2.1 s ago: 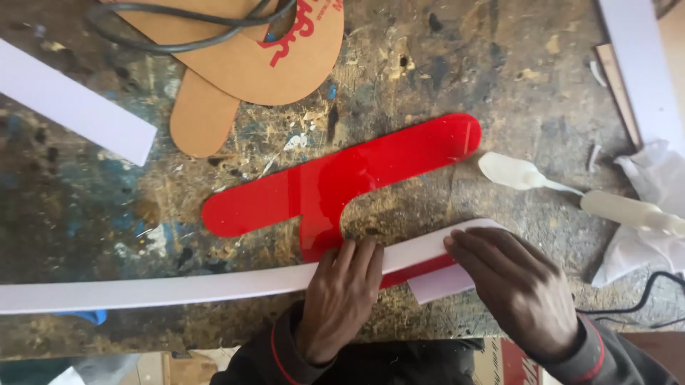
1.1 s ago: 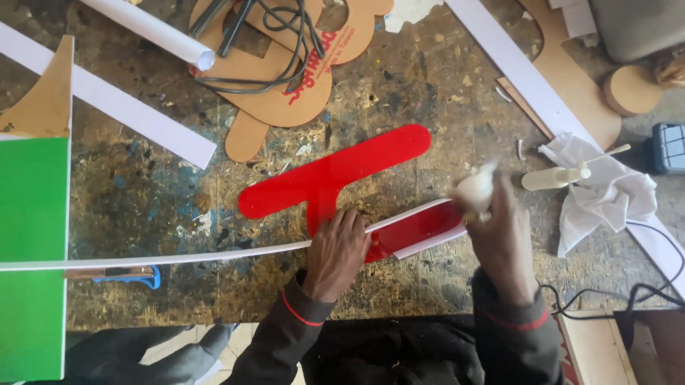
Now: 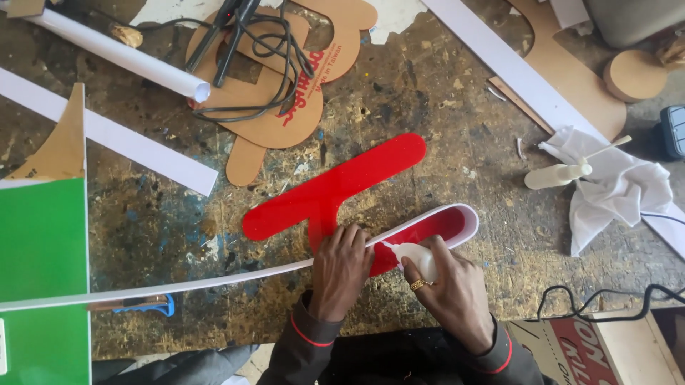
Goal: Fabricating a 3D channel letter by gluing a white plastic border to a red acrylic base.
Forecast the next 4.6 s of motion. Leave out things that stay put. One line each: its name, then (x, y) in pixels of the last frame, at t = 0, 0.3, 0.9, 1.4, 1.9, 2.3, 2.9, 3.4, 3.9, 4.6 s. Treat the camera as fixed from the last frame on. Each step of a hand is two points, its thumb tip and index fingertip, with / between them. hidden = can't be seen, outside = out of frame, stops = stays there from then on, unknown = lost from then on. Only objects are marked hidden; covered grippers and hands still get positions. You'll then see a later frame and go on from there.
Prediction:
long white plastic border strip: (299, 265) (300, 264) (299, 265) (300, 265) (300, 265) (299, 265) (300, 265) (302, 264) (305, 266) (325, 262)
wide translucent glue bottle with short nozzle: (417, 260) (420, 259) (430, 257) (440, 254) (423, 260) (419, 262) (472, 176) (476, 164) stops
left hand: (371, 245)/(367, 243) (371, 245)/(366, 242) (372, 246)/(366, 244) (370, 247)/(365, 242) (360, 247)/(363, 244) (359, 250)/(363, 244) (364, 249)/(361, 244) (359, 245)/(358, 242) (358, 246)/(361, 247) (380, 230)/(381, 242)
right hand: (405, 262)/(421, 252) (409, 261)/(427, 251) (418, 259)/(436, 250) (426, 255)/(445, 247) (411, 263)/(428, 254) (407, 265)/(421, 254) (461, 184)/(480, 160) (467, 175)/(484, 148) (470, 223)/(464, 210) (434, 241)/(436, 237)

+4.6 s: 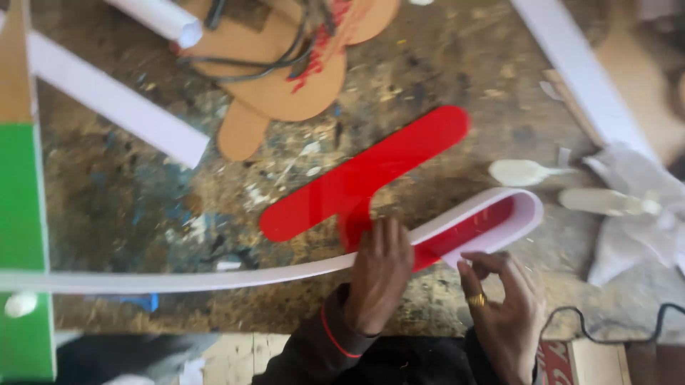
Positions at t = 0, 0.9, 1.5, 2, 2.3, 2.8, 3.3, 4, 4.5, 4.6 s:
long white plastic border strip: (332, 264) (330, 265) (336, 256) (335, 252) (335, 251) (336, 256) (338, 257) (317, 264) stops
left hand: (398, 236)/(397, 248) (393, 238)/(395, 249) (397, 241)/(395, 244) (399, 231)/(399, 230) (394, 217)/(397, 224) (398, 228)/(397, 234) (404, 237)/(399, 239) (372, 262)/(389, 234) (382, 258)/(385, 235) (371, 265)/(386, 237)
right hand: (464, 265)/(466, 260) (455, 233)/(464, 223) (466, 211)/(472, 206) (445, 224)/(433, 220) (449, 221)/(432, 223) (449, 220)/(427, 221) (427, 233)/(415, 221) (436, 232)/(420, 219) (432, 231)/(423, 226) (433, 232)/(424, 228)

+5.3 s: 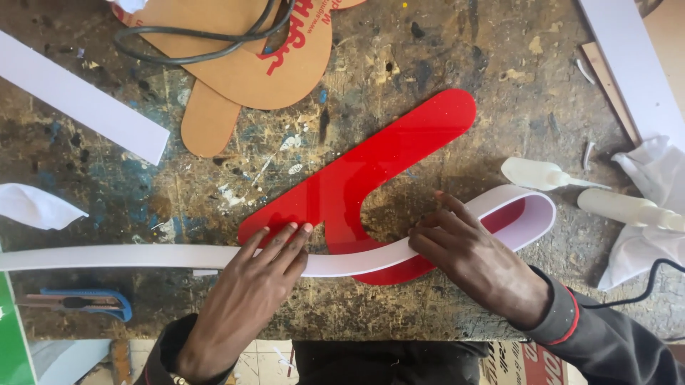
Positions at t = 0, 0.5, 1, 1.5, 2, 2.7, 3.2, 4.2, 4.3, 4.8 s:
long white plastic border strip: (308, 265) (281, 225) (280, 215) (290, 220) (295, 228) (297, 232) stops
left hand: (273, 274)/(302, 247) (282, 252)/(311, 233) (350, 249)/(357, 231) (353, 253)/(355, 244) (375, 248)/(363, 241) (366, 243)/(350, 247) (368, 250)/(359, 245) (372, 255)/(354, 250) (371, 250)/(357, 246) (370, 249)/(358, 243)
right hand: (419, 247)/(414, 243) (415, 250)/(410, 241) (411, 244)/(407, 237) (414, 248)/(404, 235) (412, 246)/(400, 233) (422, 235)/(408, 219) stops

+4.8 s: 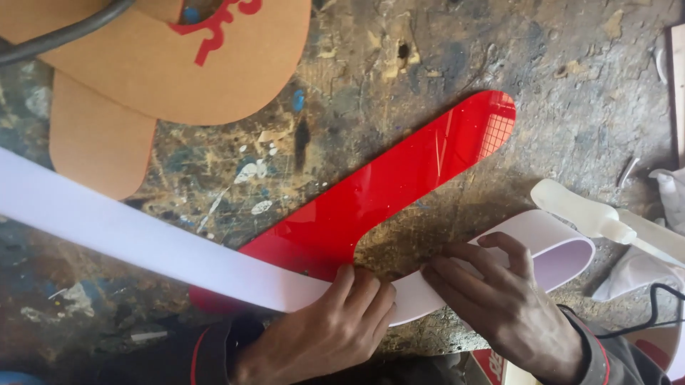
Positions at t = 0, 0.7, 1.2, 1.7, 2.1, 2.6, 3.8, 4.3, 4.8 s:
long white plastic border strip: (280, 290) (285, 291) (284, 290) (285, 290) (284, 291) (285, 290) (283, 277) (277, 269) (249, 248)
wide translucent glue bottle with short nozzle: (575, 210) (575, 210) (575, 210) (575, 210) (575, 210) (575, 210) (575, 210) (575, 210) (647, 236)
left hand: (383, 307)/(364, 292) (390, 313)/(375, 285) (392, 319)/(388, 285) (393, 313)/(383, 280) (387, 310)/(374, 285) (389, 313)/(380, 285) (382, 300)/(376, 279) (369, 287)/(363, 287) (329, 271)/(363, 268)
right hand: (447, 291)/(428, 269) (448, 289)/(430, 269) (450, 290)/(427, 270) (455, 296)/(438, 272) (455, 295)/(435, 273) (457, 294)/(436, 273) (449, 294)/(434, 271) (552, 336)/(586, 315) (641, 250)/(650, 252)

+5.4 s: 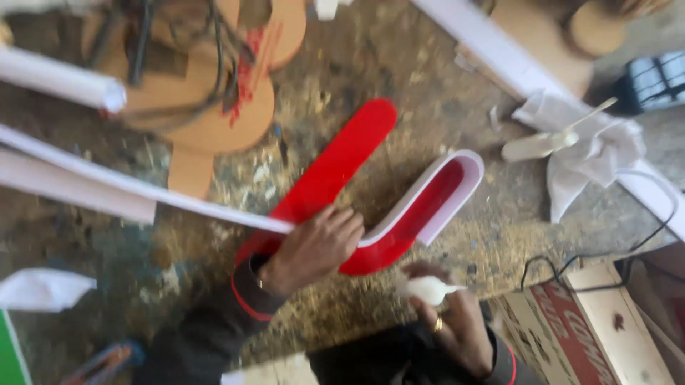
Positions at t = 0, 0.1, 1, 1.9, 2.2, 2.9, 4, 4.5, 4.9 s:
red acrylic letter base: (310, 205) (310, 205) (310, 205) (310, 205) (310, 205) (310, 205) (310, 205) (320, 207) (330, 220)
long white plastic border strip: (278, 226) (276, 227) (278, 226) (277, 225) (278, 226) (277, 225) (282, 223) (284, 237) (295, 255)
wide translucent glue bottle with short nozzle: (427, 289) (427, 289) (410, 281) (408, 280) (410, 280) (426, 268) (475, 123) stops
left hand: (350, 232)/(350, 240) (348, 230)/(347, 240) (349, 235)/(350, 235) (351, 233)/(350, 234) (352, 232)/(350, 235) (352, 232)/(349, 236) (338, 237)/(355, 228) (338, 251)/(354, 239) (374, 238)/(369, 228)
right hand: (414, 298)/(407, 272) (413, 295)/(412, 271) (400, 287)/(415, 277) (396, 288)/(413, 279) (399, 287)/(417, 280) (413, 274)/(432, 269) (472, 128)/(495, 108) (443, 208)/(445, 193) (434, 159)/(427, 143)

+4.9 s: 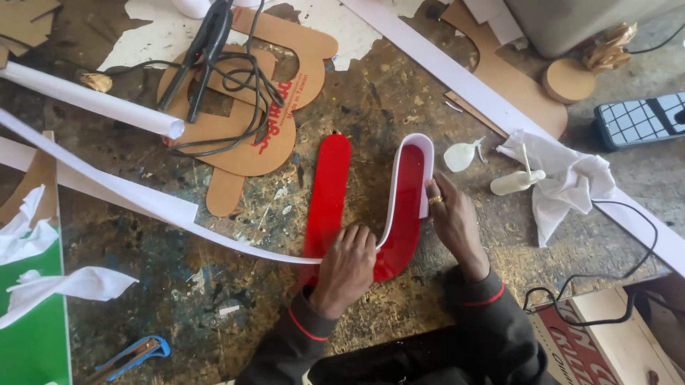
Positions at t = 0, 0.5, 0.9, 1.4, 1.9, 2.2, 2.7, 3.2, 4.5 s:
red acrylic letter base: (335, 234) (337, 228) (334, 216) (322, 203) (324, 205) (324, 209) (321, 205) stops
long white plastic border strip: (303, 261) (310, 267) (314, 266) (315, 267) (316, 271) (317, 275) (313, 270) (314, 266) (317, 265)
left hand: (373, 252)/(370, 244) (381, 246)/(374, 242) (376, 234)/(376, 237) (379, 228)/(374, 230) (377, 222)/(376, 223) (374, 233)/(374, 236) (355, 236)/(360, 236) (352, 227)/(358, 227) (355, 223)/(357, 224)
right hand: (421, 181)/(418, 170) (415, 201)/(418, 188) (411, 194)/(426, 183) (408, 215)/(410, 248) (401, 236)/(413, 257) (405, 241)/(421, 262) (411, 243)/(428, 265) (414, 248)/(428, 269) (413, 245)/(430, 271)

